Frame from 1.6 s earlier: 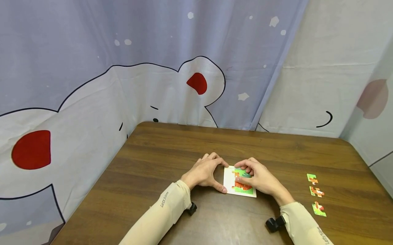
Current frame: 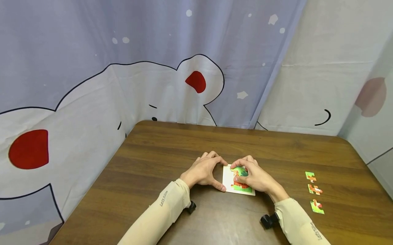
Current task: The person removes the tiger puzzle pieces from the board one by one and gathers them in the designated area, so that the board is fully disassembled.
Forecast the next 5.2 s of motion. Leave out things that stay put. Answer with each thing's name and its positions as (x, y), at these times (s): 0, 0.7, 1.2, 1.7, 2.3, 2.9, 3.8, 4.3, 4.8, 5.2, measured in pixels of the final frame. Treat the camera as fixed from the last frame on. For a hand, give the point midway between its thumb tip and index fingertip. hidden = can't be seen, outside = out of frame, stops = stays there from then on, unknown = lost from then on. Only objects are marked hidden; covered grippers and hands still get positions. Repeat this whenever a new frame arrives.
light green and orange edge puzzle piece: (238, 171) (237, 170) (238, 172) (238, 173) (240, 172) (248, 161) (291, 158) (287, 166) stops
right hand: (230, 173) (232, 171) (233, 173) (236, 173) (237, 172) (247, 162) (289, 159) (284, 166) stops

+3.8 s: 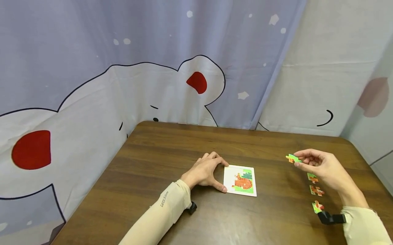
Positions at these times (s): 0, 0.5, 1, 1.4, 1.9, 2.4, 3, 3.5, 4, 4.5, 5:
light green and orange edge puzzle piece: (293, 159) (289, 167) (288, 169) stops
right hand: (291, 160) (286, 167) (284, 169) (284, 169) (291, 157) (288, 153) (271, 146) (250, 155) (242, 165) (239, 172) (237, 176)

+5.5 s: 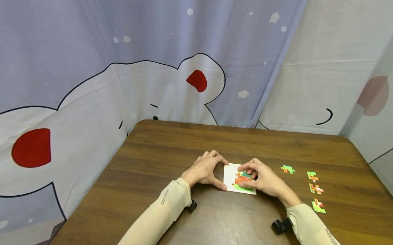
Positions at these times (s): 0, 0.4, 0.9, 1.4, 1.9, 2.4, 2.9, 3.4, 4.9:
orange cross-shaped puzzle piece: (239, 178) (239, 178) (239, 177) (239, 177) (239, 177) (239, 177) (243, 172) (254, 162) (293, 178)
right hand: (235, 177) (236, 178) (236, 177) (236, 176) (236, 175) (237, 174) (240, 171) (252, 161) (290, 175)

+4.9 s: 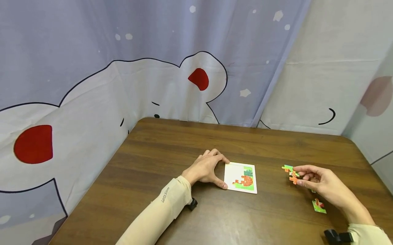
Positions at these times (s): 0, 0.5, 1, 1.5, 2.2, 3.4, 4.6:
right hand: (291, 175) (289, 178) (289, 179) (292, 177) (292, 172) (253, 162) (236, 181)

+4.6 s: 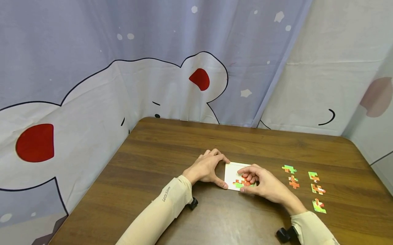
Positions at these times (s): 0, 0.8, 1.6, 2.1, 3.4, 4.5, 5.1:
green and orange puzzle piece with tiger legs: (239, 184) (240, 185) (239, 184) (241, 184) (259, 168) (305, 179) (299, 192)
right hand: (236, 181) (235, 185) (235, 185) (236, 184) (254, 167) (299, 178) (293, 190)

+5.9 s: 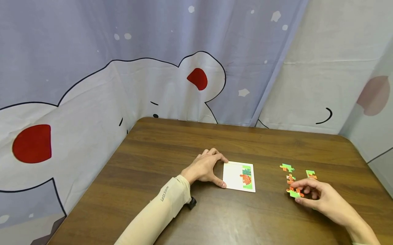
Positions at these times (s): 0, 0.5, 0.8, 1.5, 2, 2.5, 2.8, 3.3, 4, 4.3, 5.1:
right hand: (289, 192) (288, 195) (289, 194) (289, 190) (289, 177) (267, 156) (256, 154) (247, 160) (242, 169) (241, 171) (240, 173)

